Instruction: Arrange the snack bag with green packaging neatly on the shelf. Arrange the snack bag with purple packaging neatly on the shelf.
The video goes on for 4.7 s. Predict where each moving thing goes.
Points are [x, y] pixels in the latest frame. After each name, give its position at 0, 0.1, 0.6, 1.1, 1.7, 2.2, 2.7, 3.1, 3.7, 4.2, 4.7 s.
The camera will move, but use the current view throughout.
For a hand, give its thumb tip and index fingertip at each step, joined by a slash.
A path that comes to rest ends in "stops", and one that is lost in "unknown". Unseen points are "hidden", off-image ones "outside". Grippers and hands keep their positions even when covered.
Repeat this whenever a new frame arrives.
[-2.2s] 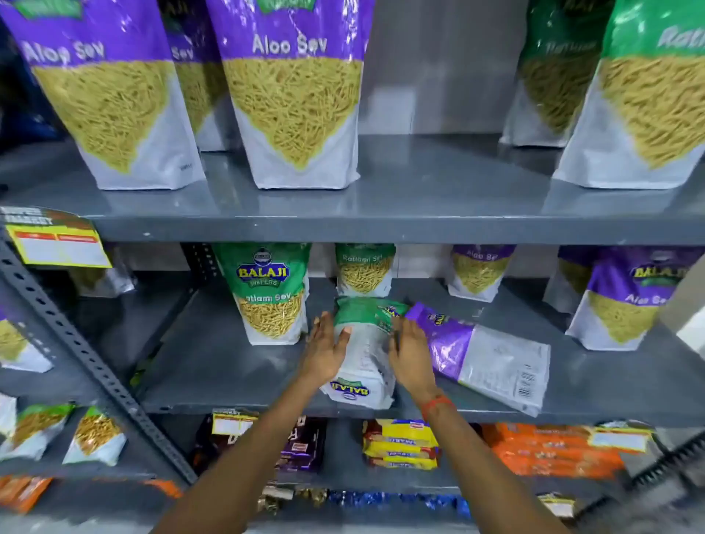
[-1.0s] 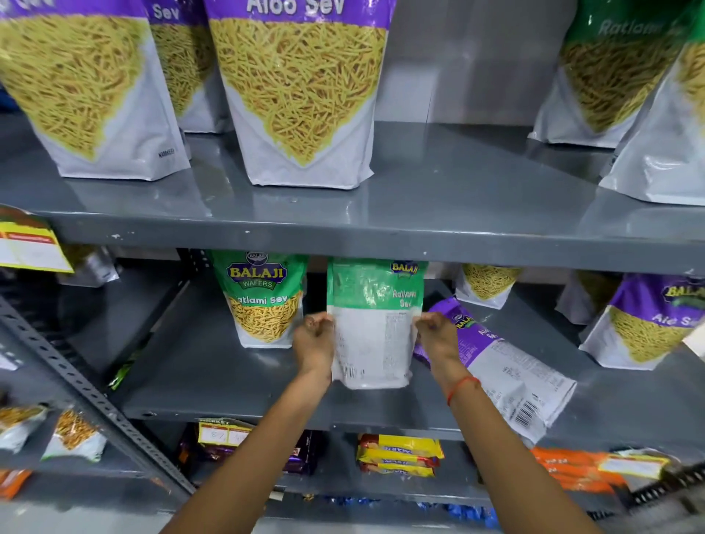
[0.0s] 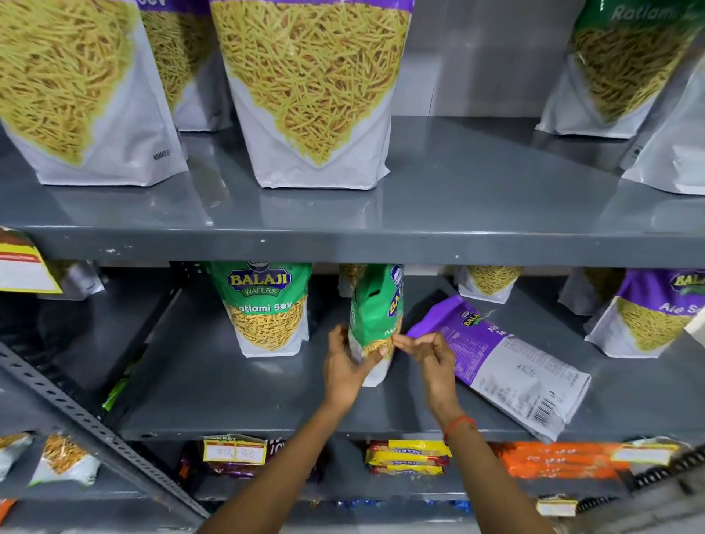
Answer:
green Ratlami Sev snack bag: [377, 317] [382, 317] [370, 305] stops
purple Aloo Sev snack bag: [504, 364] [504, 364] [504, 364] [502, 361] [508, 346] [532, 312] [545, 315] [530, 309] [545, 298] stops
purple Aloo Sev snack bag: [650, 312] [650, 312] [650, 312] [650, 312] [650, 312] [650, 312] [650, 312] [650, 312] [650, 312] [635, 303] [704, 346]
left hand: [386, 351]/[354, 327] [383, 347]/[358, 327] [356, 326]/[345, 308] [410, 352]/[368, 342] [491, 375]/[498, 376] [493, 327]/[484, 320] [575, 349]/[523, 329] [517, 334]/[504, 310] [643, 347]/[605, 303] [636, 353]/[606, 331] outside/[673, 394]
right hand: [418, 345]/[416, 350] [419, 341]/[420, 334] [386, 349]/[404, 321] [453, 338]/[460, 315] [560, 345]/[547, 347] [573, 328]/[565, 331] [567, 371]/[559, 359] [541, 344]/[559, 321] [642, 337]/[653, 314] [663, 351]/[666, 324] outside

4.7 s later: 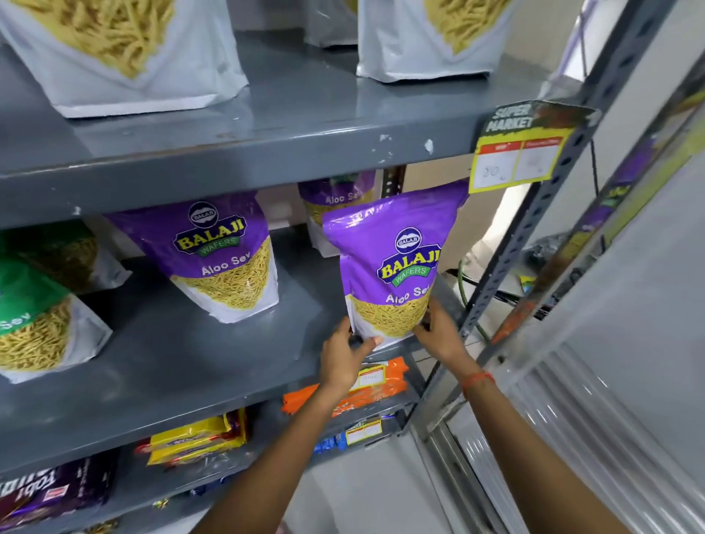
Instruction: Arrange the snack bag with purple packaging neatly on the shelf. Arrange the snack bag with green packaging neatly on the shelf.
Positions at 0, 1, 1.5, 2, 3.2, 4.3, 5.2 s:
green Ratlami Sev snack bag: [28, 319] [28, 319] [28, 319] [28, 319] [18, 307] outside outside
purple Aloo Sev snack bag: [215, 253] [215, 253] [233, 277] [250, 300] [225, 312] stops
purple Aloo Sev snack bag: [397, 266] [428, 280] [428, 280] [428, 280] [428, 280] [428, 280] hidden
left hand: [381, 340]/[366, 321] [237, 306]/[170, 292] [227, 331]/[213, 304] [240, 381]/[230, 348] [16, 384]/[3, 368] outside outside
right hand: [408, 320]/[413, 299] [264, 298]/[267, 266] [276, 315]/[278, 291] [294, 364]/[296, 335] [63, 370]/[87, 328] outside outside

